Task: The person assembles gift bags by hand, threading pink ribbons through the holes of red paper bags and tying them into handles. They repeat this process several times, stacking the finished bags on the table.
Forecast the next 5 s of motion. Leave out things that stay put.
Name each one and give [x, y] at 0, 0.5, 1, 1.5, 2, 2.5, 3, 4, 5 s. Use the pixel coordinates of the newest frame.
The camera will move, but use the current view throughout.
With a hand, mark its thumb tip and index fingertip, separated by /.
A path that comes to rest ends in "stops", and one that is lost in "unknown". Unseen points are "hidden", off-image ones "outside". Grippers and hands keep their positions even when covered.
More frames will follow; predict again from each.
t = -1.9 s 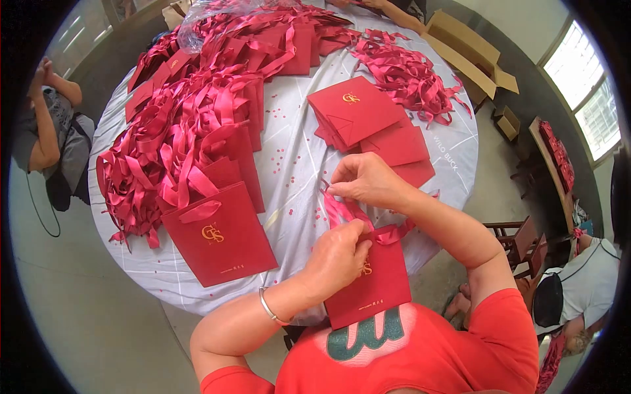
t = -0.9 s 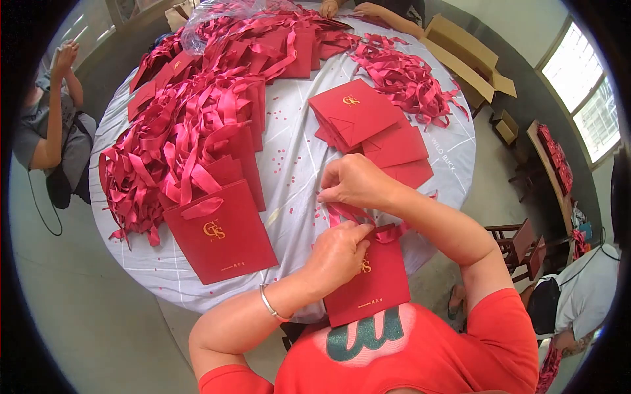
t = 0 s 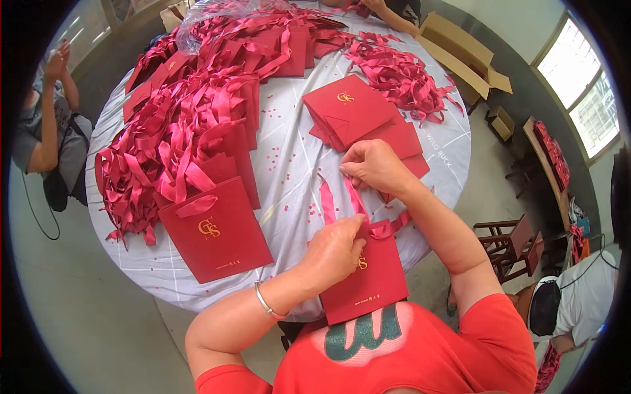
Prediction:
red paper gift bag: [365, 273] [365, 273] [365, 274] [364, 274] [360, 274] [363, 297] [373, 241] [368, 281] [359, 280]
pink satin ribbon: [384, 229] [386, 228] [382, 231] [399, 237] [396, 255] [362, 253] [338, 250] [343, 268] [318, 236]
right hand: [343, 169]/[345, 168] [339, 165]/[342, 161] [389, 228]/[389, 215] [422, 244]/[419, 228] [416, 283]/[413, 267] [186, 382]/[86, 307] [207, 357]/[170, 345] [398, 264]/[400, 226] [337, 248]/[325, 239]

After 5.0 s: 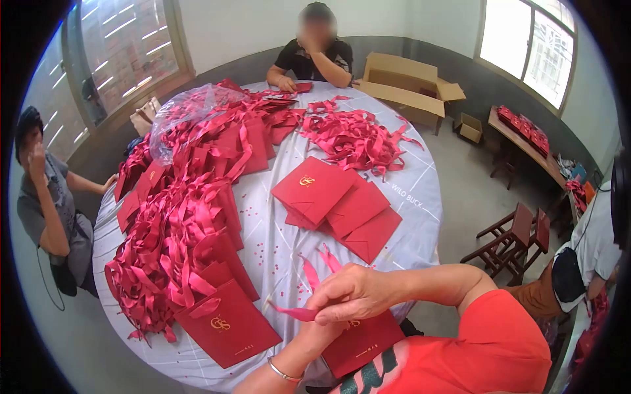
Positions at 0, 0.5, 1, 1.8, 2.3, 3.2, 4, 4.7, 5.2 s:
red paper gift bag: [359, 337] [348, 333] [348, 332] [351, 330] [338, 331] [350, 309] [347, 312] [351, 317] [350, 318]
pink satin ribbon: [304, 314] [312, 285] [328, 305] [358, 284] [315, 294] [327, 271] [325, 272] [327, 271] [321, 268]
left hand: [348, 308]/[350, 295] [342, 297]/[343, 292] [339, 295]/[338, 287] [335, 296]/[333, 287] [320, 293]/[312, 280] [315, 299]/[324, 297] [312, 302]/[324, 302] [316, 302]/[324, 302] [316, 306]/[323, 306]
right hand: [322, 319]/[311, 315] [318, 268]/[312, 262] [328, 274]/[324, 270] [353, 238]/[350, 235] [334, 296]/[333, 290] [343, 278]/[343, 272] [339, 301]/[334, 297] [341, 301]/[336, 298] [332, 301]/[329, 295]

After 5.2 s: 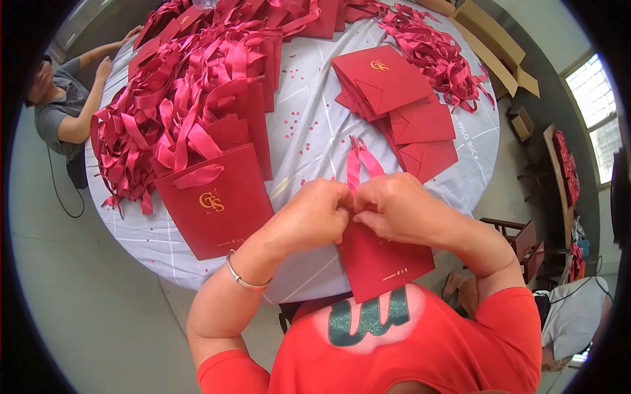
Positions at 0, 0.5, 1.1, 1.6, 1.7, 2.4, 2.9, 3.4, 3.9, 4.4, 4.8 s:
red paper gift bag: [382, 248] [395, 249] [397, 256] [392, 249] [391, 247] [361, 131] [210, 228] stops
pink satin ribbon: [377, 169] [416, 236] [419, 234] [387, 213] [385, 211] [379, 71] [192, 197] [190, 203] stops
red paper gift bag: [382, 78] [382, 78] [382, 78] [382, 78] [382, 78] [382, 78] [382, 78] [382, 78] [388, 79] [387, 202] [383, 212]
left hand: [343, 215]/[350, 217] [361, 225]/[355, 219] [364, 235]/[359, 223] [360, 234]/[358, 229] [360, 233]/[357, 229] [262, 153]/[248, 140] [211, 252]/[160, 235] [328, 222]/[319, 178] [374, 174]/[369, 143] [368, 167]/[360, 141] [366, 192]/[367, 170]
right hand: [365, 216]/[364, 207] [369, 213]/[359, 212] [358, 199]/[356, 187] [366, 138]/[371, 129] [398, 159]/[406, 149] [416, 107]/[412, 103] [235, 185]/[237, 150] [402, 119]/[413, 74] [385, 122]/[387, 77] [383, 261]/[380, 219] [357, 340]/[347, 308]

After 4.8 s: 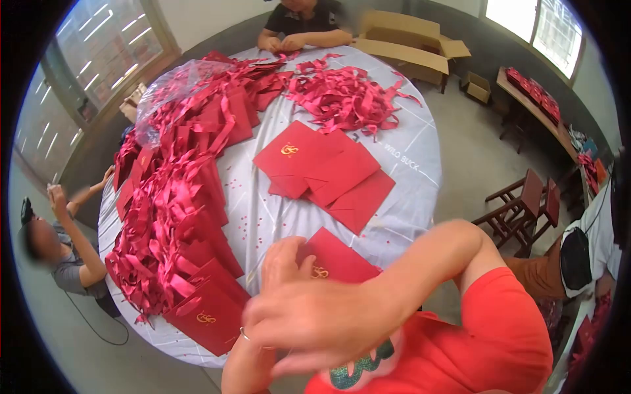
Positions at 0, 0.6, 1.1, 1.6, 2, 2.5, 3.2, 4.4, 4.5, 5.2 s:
red paper gift bag: [335, 266] [333, 281] [333, 281] [333, 281] [333, 281] [333, 281] [334, 284] [335, 287] [336, 287] [340, 290]
pink satin ribbon: hidden hidden hidden [355, 120] [321, 203] [321, 253] [361, 228] [358, 222] [358, 222] [356, 211]
left hand: [309, 258]/[301, 242] [312, 259]/[307, 243] [313, 261]/[309, 245] [314, 259]/[308, 242] [313, 247]/[326, 247] [273, 231]/[290, 233] [304, 246]/[304, 234] [310, 259]/[316, 252] stops
right hand: [287, 368]/[262, 346] outside [376, 147]/[372, 143] [355, 123]/[365, 123] [328, 251]/[324, 249] [393, 262]/[394, 263] [272, 245]/[268, 239] [348, 286]/[344, 279] [349, 286]/[345, 279] [336, 252]/[330, 244]

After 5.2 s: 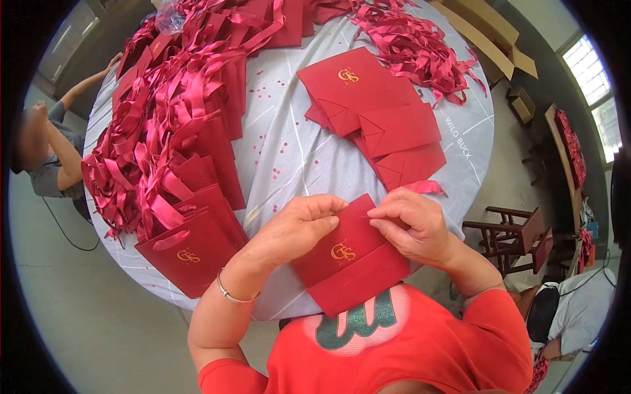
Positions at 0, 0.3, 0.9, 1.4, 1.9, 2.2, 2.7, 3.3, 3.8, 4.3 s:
red paper gift bag: [349, 256] [348, 256] [349, 257] [348, 260] [351, 266] [355, 271] [355, 271] [351, 268] [351, 268] [356, 267]
pink satin ribbon: [420, 187] [417, 188] [416, 190] [408, 194] [380, 227] [391, 237] [399, 233] [391, 230] [417, 266] [380, 262]
left hand: [338, 220]/[352, 216] [334, 219]/[351, 216] [334, 220]/[352, 218] [332, 221]/[347, 221] [346, 232]/[339, 226] [353, 242]/[344, 234] [356, 244]/[344, 234] [351, 229]/[354, 223] [351, 228]/[346, 224] [344, 231]/[354, 219]
right hand: [375, 223]/[376, 214] [366, 223]/[369, 216] [363, 224]/[370, 219] [361, 226]/[367, 226] [351, 216]/[356, 215] [349, 235]/[347, 227] [327, 163]/[325, 155] [406, 244]/[396, 211] [475, 321]/[460, 279] [385, 248]/[385, 240]

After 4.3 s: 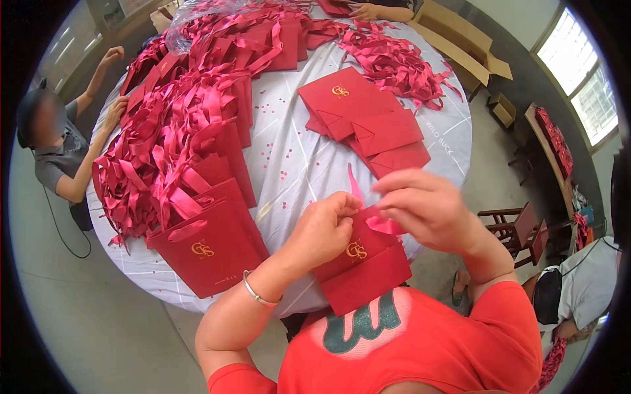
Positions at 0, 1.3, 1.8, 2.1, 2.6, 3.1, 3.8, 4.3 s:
red paper gift bag: [361, 257] [371, 249] [366, 250] [365, 250] [366, 253] [371, 249] [387, 245] [390, 249]
pink satin ribbon: [385, 224] [366, 186] [365, 187] [364, 186] [364, 189] [363, 177] [414, 232] [405, 240]
left hand: [348, 216]/[356, 206] [334, 217]/[342, 223] [338, 214]/[344, 220] [337, 215]/[343, 220] [337, 216]/[345, 220] [334, 222]/[340, 227] [351, 233]/[340, 223] [357, 243]/[361, 231]
right hand: [387, 212]/[386, 202] [381, 206]/[373, 193] [358, 228]/[362, 220] [356, 225]/[361, 219] [361, 230]/[364, 229] [347, 224]/[353, 216] [354, 226]/[344, 223] [353, 224]/[340, 207]

